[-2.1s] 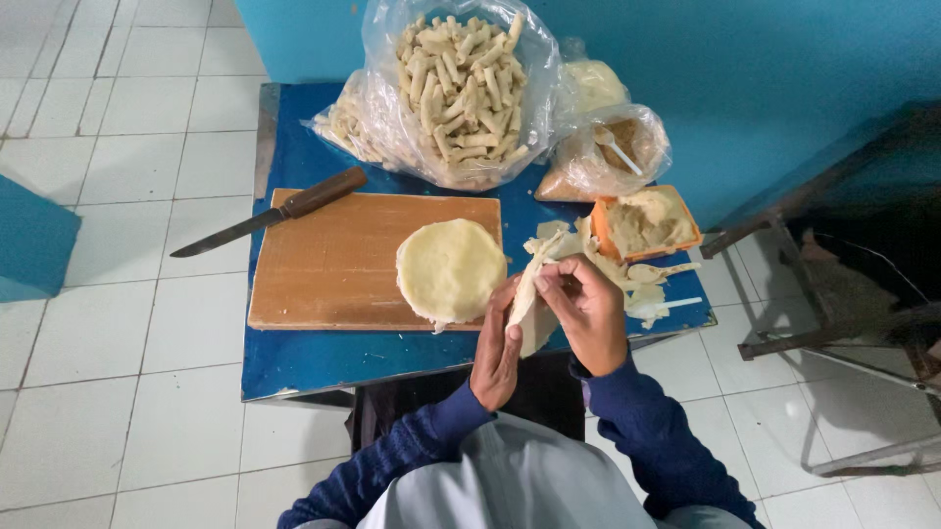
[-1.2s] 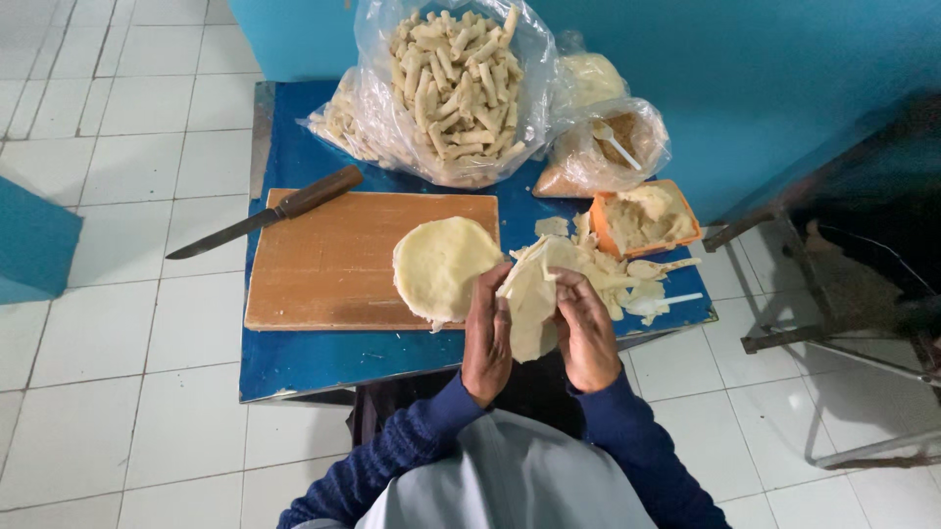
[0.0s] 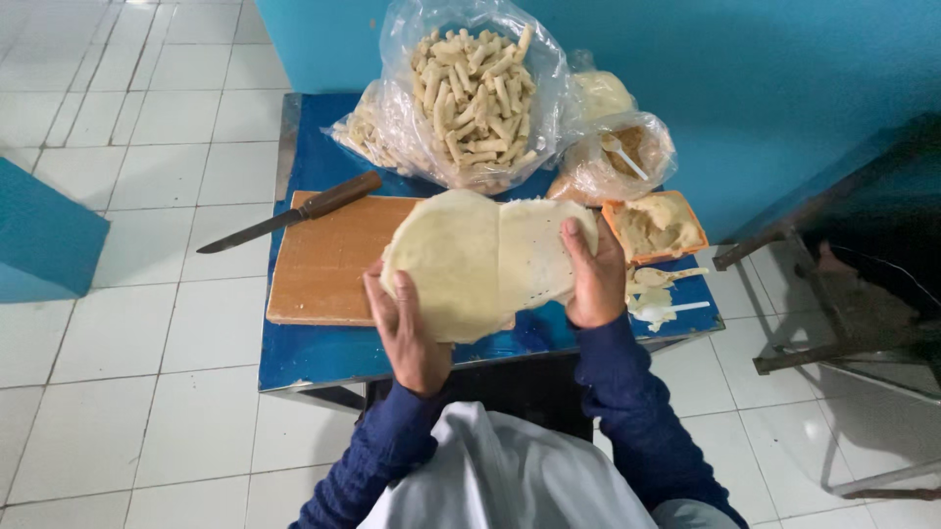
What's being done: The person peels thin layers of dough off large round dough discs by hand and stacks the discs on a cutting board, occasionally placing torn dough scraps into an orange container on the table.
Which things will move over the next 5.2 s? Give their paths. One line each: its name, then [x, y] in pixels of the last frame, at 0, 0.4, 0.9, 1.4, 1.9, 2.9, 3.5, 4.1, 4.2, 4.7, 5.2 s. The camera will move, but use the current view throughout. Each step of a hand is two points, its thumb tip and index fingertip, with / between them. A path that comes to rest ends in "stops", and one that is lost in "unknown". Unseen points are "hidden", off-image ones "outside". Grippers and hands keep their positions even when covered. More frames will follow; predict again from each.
thin round dough wrapper: [544, 253] [544, 253] [462, 275] [466, 277] [460, 297] [460, 297] hidden hidden hidden hidden hidden
thin round dough wrapper: hidden [312, 277] [290, 288] [312, 279] [372, 255] [408, 251] [449, 229] [465, 278] [462, 280] [468, 277] [467, 273]
thin round dough wrapper: hidden hidden hidden hidden hidden hidden hidden [278, 297] [279, 298] [294, 298] [326, 288]
left hand: [416, 286]/[402, 254] [253, 306]/[247, 282] [231, 326]/[237, 289] [259, 319]/[280, 280] [302, 299]/[341, 247] [400, 292]/[398, 257] [364, 305]/[372, 271] [227, 338]/[239, 293] [228, 339]/[241, 295] [247, 334]/[257, 293] [279, 323]/[292, 285]
right hand: [571, 225]/[564, 207] [527, 224]/[528, 223] [456, 243]/[460, 230] [482, 249]/[476, 225] [453, 268]/[440, 239] [432, 241]/[431, 238] [452, 186]/[467, 190] [459, 240]/[466, 235] [449, 237]/[456, 232] [472, 240]/[464, 227] [484, 241]/[473, 214]

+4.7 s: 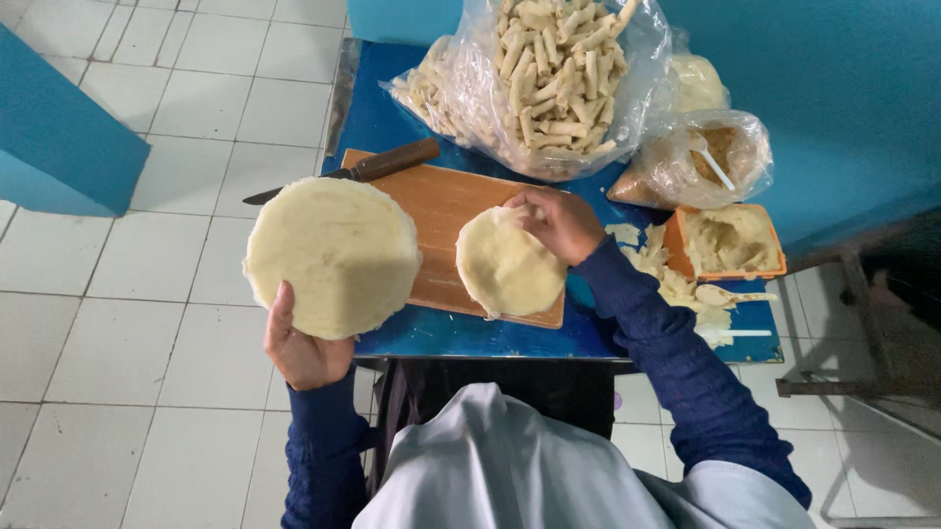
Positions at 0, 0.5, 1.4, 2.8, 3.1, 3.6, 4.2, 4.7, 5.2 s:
thin round dough wrapper: [510, 262] [511, 258] [545, 278] [545, 278] [545, 278] [545, 278] hidden hidden hidden
thin round dough wrapper: [331, 257] [364, 252] [453, 221] [476, 225] [492, 227] [533, 205] [522, 278] [510, 259] [510, 252]
thin round dough wrapper: hidden hidden hidden hidden hidden [429, 266] [353, 258] stops
left hand: [281, 288]/[294, 246] [314, 281]/[329, 242] [383, 237]/[425, 199] [434, 255]/[447, 221] [426, 256]/[444, 223] [371, 260]/[394, 232] [291, 271]/[314, 234] stops
right hand: [516, 221]/[511, 205] [529, 224]/[522, 193] [462, 271]/[461, 262] [467, 232]/[478, 217] [496, 191]/[497, 190] [552, 156]/[546, 149] [505, 236]/[509, 226] [511, 223]/[513, 195] [490, 279]/[496, 276]

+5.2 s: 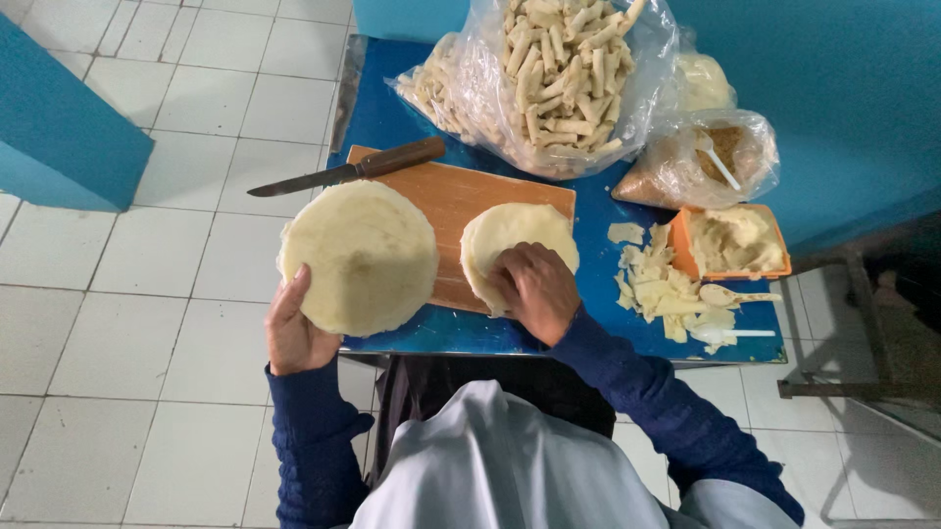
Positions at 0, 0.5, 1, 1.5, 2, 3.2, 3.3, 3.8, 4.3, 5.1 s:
thin round dough wrapper: [515, 250] [512, 250] [526, 284] [526, 284] hidden hidden hidden hidden hidden hidden
thin round dough wrapper: [359, 257] [356, 258] [433, 225] [483, 209] [503, 218] [509, 219] [510, 216] [513, 219] [521, 222] [541, 227]
left hand: [300, 271]/[320, 235] [298, 273]/[318, 237] [355, 232]/[400, 199] [406, 205]/[464, 180] [470, 242]/[491, 200] [500, 265]/[503, 204] [498, 269]/[500, 200] [495, 278]/[493, 198] [491, 286]/[489, 193] [451, 279]/[455, 204]
right hand: [493, 277]/[500, 274] [510, 268]/[504, 256] [521, 253]/[513, 224] [498, 262]/[497, 251] [518, 257]/[515, 254] [535, 236]/[529, 242] [541, 218]/[533, 227] [491, 252]/[504, 228] [510, 228]/[522, 204] [550, 205]/[541, 194]

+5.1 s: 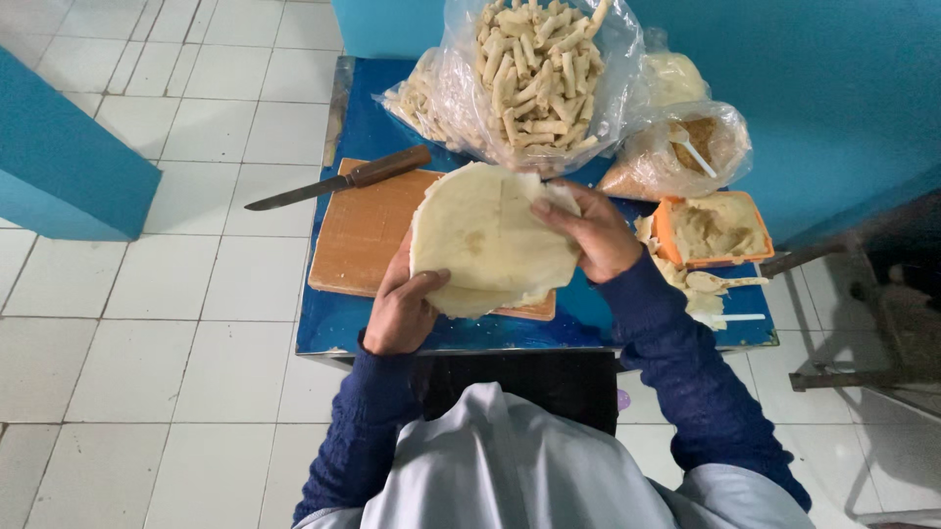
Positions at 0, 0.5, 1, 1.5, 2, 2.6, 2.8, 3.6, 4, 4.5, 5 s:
thin round dough wrapper: [529, 228] [591, 192] [511, 262] [503, 259] [499, 260] [498, 260] [499, 260] [500, 276] stops
thin round dough wrapper: hidden [387, 231] [326, 235] [339, 236] [345, 236] [358, 236] [358, 235] [397, 219] [435, 218] [466, 227] [502, 205]
left hand: [444, 282]/[445, 210] [363, 279]/[352, 232] [308, 286]/[285, 238] [319, 287]/[297, 238] [326, 286]/[304, 238] [336, 283]/[317, 238] [335, 282]/[317, 237] [376, 262]/[364, 218] [443, 269]/[418, 207] [454, 288]/[444, 215] [431, 299]/[434, 239]
right hand: [537, 206]/[529, 197] [595, 167]/[594, 157] [498, 230]/[499, 219] [504, 220]/[499, 210] [470, 253]/[465, 245] [464, 257]/[463, 250] [465, 258]/[466, 253] [486, 242]/[473, 209] [453, 234]/[461, 220] [465, 243]/[464, 228] [517, 162]/[526, 160]

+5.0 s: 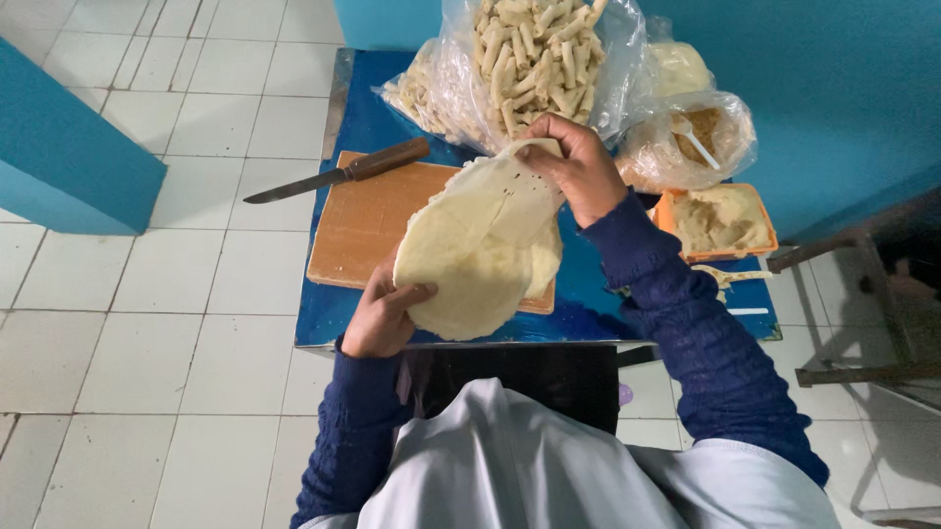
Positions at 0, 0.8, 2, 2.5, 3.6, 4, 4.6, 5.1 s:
thin round dough wrapper: [503, 198] [541, 233] [507, 249] [502, 247] [525, 296] [525, 296] hidden hidden
thin round dough wrapper: hidden [357, 267] [358, 261] [369, 256] [510, 215] [511, 223] [510, 223] [520, 227]
left hand: [431, 292]/[435, 232] [324, 299]/[318, 251] [329, 298]/[318, 248] [342, 290]/[330, 243] [509, 274]/[490, 198] [510, 279]/[482, 193] [495, 292]/[482, 196] [490, 290]/[481, 201]
right hand: [518, 154]/[527, 153] [542, 222]/[544, 207] [497, 295]/[499, 281] [512, 279]/[494, 254] [514, 254]/[518, 252] [518, 256]/[524, 255] [493, 245]/[514, 228] [519, 227]/[523, 204]

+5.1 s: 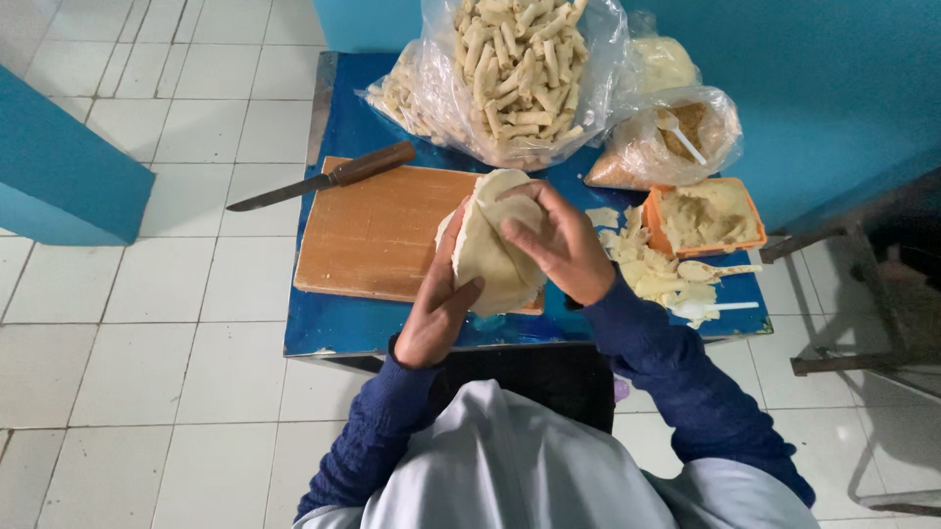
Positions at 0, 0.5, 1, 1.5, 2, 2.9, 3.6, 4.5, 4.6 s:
thin round dough wrapper: [509, 228] [523, 231] [515, 225] [529, 220] [544, 226] [500, 256] stops
left hand: [482, 291]/[469, 203] [481, 289]/[471, 207] [478, 287]/[460, 208] [442, 276]/[424, 218] [409, 276]/[389, 231] [296, 286]/[267, 255] [309, 288]/[281, 254] [319, 262]/[327, 224] [322, 259]/[333, 221]
right hand: [507, 228]/[512, 204] [546, 183]/[558, 194] [516, 193]/[544, 191] [563, 190]/[559, 198] [595, 183]/[593, 190] [484, 214]/[490, 209] [502, 216]/[490, 200] [460, 251]/[460, 247] [458, 248]/[455, 241]

